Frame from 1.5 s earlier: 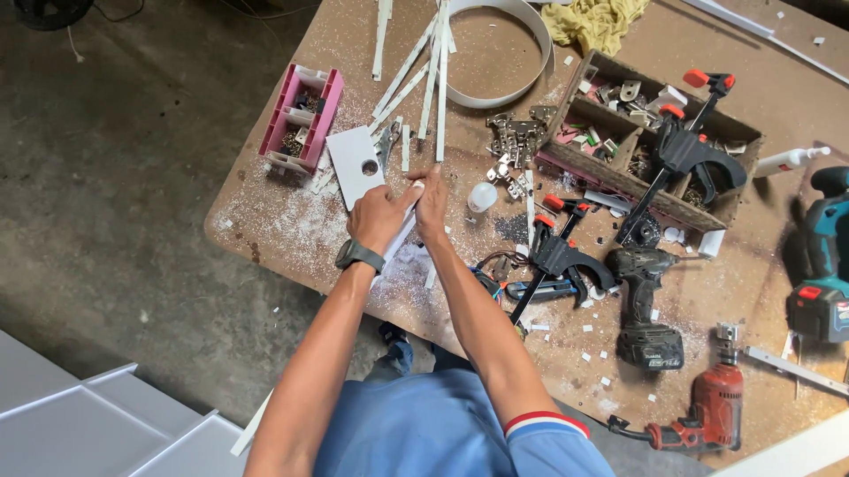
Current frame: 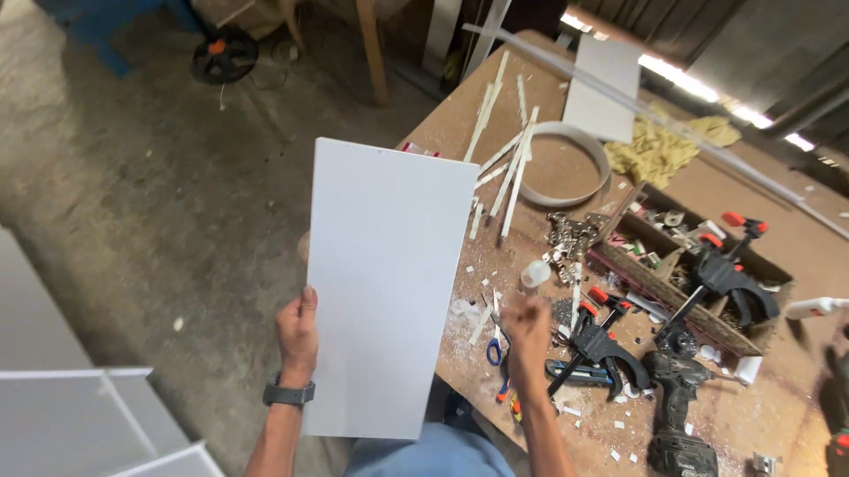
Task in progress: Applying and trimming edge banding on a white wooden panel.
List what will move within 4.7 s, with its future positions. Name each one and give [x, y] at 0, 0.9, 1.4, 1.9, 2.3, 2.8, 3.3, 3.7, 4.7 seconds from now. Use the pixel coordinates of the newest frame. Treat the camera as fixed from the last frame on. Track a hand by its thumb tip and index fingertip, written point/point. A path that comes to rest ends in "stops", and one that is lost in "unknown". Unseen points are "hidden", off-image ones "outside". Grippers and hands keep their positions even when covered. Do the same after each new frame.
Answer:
white wooden panel: [382, 285] [497, 339] [551, 463] outside hidden hidden outside outside outside
right hand: [511, 317]/[517, 304] outside outside outside unknown

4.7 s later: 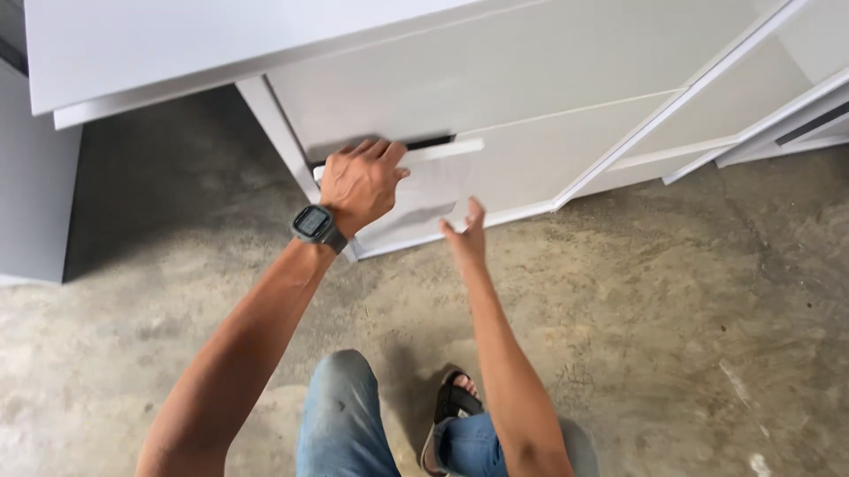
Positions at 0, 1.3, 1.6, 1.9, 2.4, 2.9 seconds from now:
white wooden panel: [414, 196] [342, 201] [338, 198] [314, 196] [293, 202] [297, 198]
left hand: [405, 164]/[395, 157] [295, 193]/[291, 165] [285, 198]/[297, 171] [239, 197]/[276, 179] [211, 203]/[250, 184] [224, 195]/[260, 181]
right hand: [441, 218]/[474, 194] [392, 215]/[411, 222] [380, 214]/[411, 207] [349, 202]/[380, 192] [320, 210]/[360, 195] [304, 223]/[344, 214]

